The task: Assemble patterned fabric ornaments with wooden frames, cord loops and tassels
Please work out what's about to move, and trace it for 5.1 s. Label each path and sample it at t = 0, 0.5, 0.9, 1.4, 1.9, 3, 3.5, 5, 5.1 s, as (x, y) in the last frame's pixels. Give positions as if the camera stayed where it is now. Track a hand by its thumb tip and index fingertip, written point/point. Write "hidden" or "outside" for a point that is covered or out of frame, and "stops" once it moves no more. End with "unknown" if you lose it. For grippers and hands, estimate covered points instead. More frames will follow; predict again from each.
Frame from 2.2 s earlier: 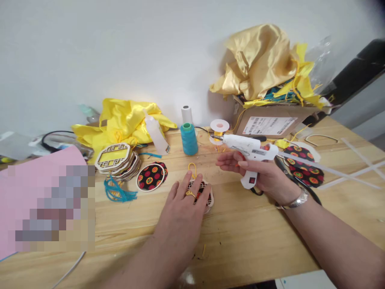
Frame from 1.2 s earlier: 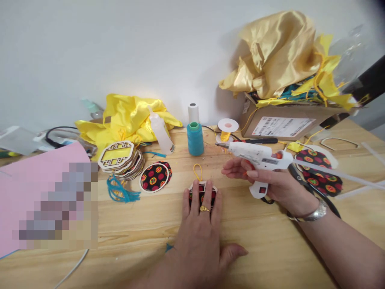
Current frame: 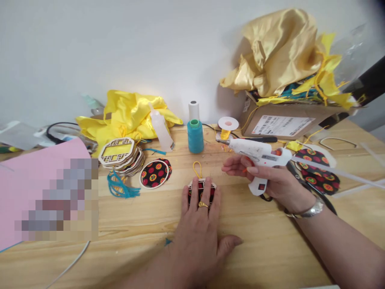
white hot glue gun: (259, 155) (269, 155) (272, 154) (273, 154) (272, 154) (274, 153) (262, 162) (252, 169) (251, 169)
wooden ornament with yellow loop and teal tassel: (202, 194) (202, 194) (202, 194) (202, 194) (204, 196) (176, 183) (187, 202) (196, 198) (196, 198)
black floral fabric piece: (157, 173) (157, 173) (157, 173) (157, 173) (157, 173) (157, 173) (157, 173) (162, 175) (167, 178)
left hand: (236, 236)/(219, 189) (213, 213)/(209, 181) (215, 212)/(208, 178) (215, 211)/(207, 176) (211, 207)/(207, 173) (173, 176)/(177, 173) (189, 207)/(182, 186) (160, 182)/(159, 183) (159, 181)/(159, 180)
right hand: (248, 168)/(248, 171) (253, 168)/(254, 171) (255, 167)/(256, 170) (255, 168)/(256, 170) (253, 168)/(251, 168) (257, 167)/(257, 169) (246, 174)/(235, 165) (237, 181)/(231, 175) (237, 182)/(231, 176)

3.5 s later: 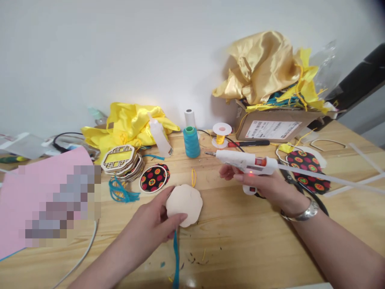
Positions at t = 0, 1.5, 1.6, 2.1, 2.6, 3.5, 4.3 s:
white hot glue gun: (250, 164) (241, 170) (241, 171) (240, 170) (240, 170) (249, 158) (248, 158)
wooden ornament with yellow loop and teal tassel: (184, 205) (191, 199) stops
thin wooden ring: hidden (151, 176) (150, 173) (144, 166) (147, 170) (172, 177) (172, 177)
black floral fabric piece: (156, 177) (159, 178) (164, 181) (163, 182) (165, 180) (223, 190) (216, 197)
left hand: (185, 208)/(180, 189) (158, 186)/(157, 187) (157, 185)/(157, 184) (149, 181)/(152, 177) (166, 193)/(167, 191) (201, 217)/(216, 205) (219, 187)/(222, 186)
right hand: (236, 175)/(227, 167) (229, 183)/(224, 177) (229, 183)/(224, 178) (228, 183)/(224, 177) (228, 182)/(224, 175) (230, 178)/(230, 171) (227, 175)/(231, 177)

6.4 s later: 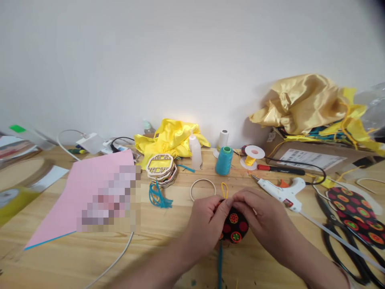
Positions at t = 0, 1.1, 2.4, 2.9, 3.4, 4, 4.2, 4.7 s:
left hand: (232, 199)/(231, 220) (239, 203)/(242, 205) (239, 207)/(246, 208) (236, 203)/(241, 203) (235, 204)/(243, 207) (233, 205)/(244, 206) (232, 206)/(244, 211) (234, 209)/(246, 211)
right hand: (237, 199)/(232, 207) (243, 203)/(233, 204) (239, 199)/(239, 212) (239, 202)/(237, 205) (244, 199)/(237, 198) (240, 207)/(235, 206) (239, 210)/(237, 213) (246, 201)/(248, 213)

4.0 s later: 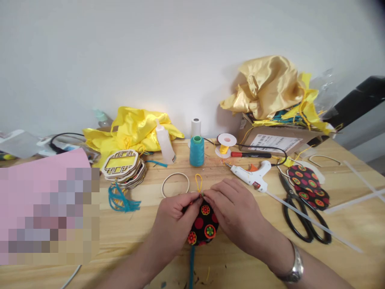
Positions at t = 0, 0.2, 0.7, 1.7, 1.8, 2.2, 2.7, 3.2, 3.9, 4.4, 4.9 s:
left hand: (202, 199)/(213, 198) (201, 200)/(213, 203) (203, 203)/(215, 203) (204, 201)/(216, 198) (204, 201)/(217, 196) (204, 203)/(215, 197) (202, 193)/(203, 193) (205, 200)/(213, 196) (203, 203)/(216, 198) (207, 203)/(219, 199) (205, 201)/(214, 197)
right hand: (209, 200)/(205, 200) (209, 203)/(207, 206) (214, 193)/(217, 204) (209, 201)/(204, 203) (210, 202)/(204, 204) (214, 193)/(209, 198) outside (211, 199)/(205, 201) (213, 202)/(207, 204) (215, 197)/(209, 207) (210, 194)/(205, 202)

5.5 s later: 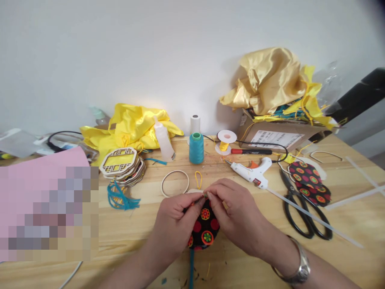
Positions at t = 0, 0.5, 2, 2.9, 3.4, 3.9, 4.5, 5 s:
black floral fabric piece: (202, 222) (201, 221) (201, 220) (201, 218) (200, 215) (207, 199) (214, 197) (217, 198)
left hand: (205, 199)/(215, 195) (203, 198)/(212, 193) (203, 198)/(213, 194) (204, 195)/(213, 197) (204, 194)/(207, 186) (196, 189)/(203, 185) (209, 196)/(208, 206) (210, 200)/(204, 216)
right hand: (210, 195)/(206, 203) (209, 193)/(203, 197) (214, 191)/(209, 199) (217, 184)/(212, 192) (218, 173)/(208, 189) (213, 180)/(216, 190) (210, 185)/(211, 189) (214, 175)/(216, 184)

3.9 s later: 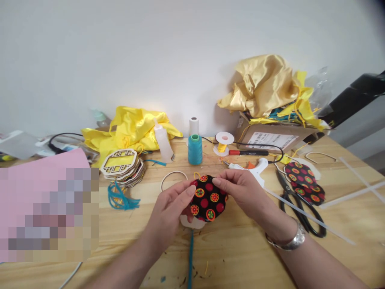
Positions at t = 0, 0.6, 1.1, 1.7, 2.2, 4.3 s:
black floral fabric piece: (205, 198) (212, 196) (215, 197) (205, 212) (201, 210) (197, 207)
black scissors: (295, 204) (295, 204) (295, 204) (295, 204) (295, 204) (299, 230)
left hand: (195, 188)/(202, 184) (208, 195)/(207, 205) (208, 199)/(203, 215) (208, 201)/(210, 204) (207, 196)/(208, 197) (201, 190)/(203, 189)
right hand: (211, 180)/(214, 189) (208, 184)/(209, 189) (212, 175)/(214, 184) (207, 196)/(207, 200) (212, 182)/(210, 193) (276, 239)/(275, 238)

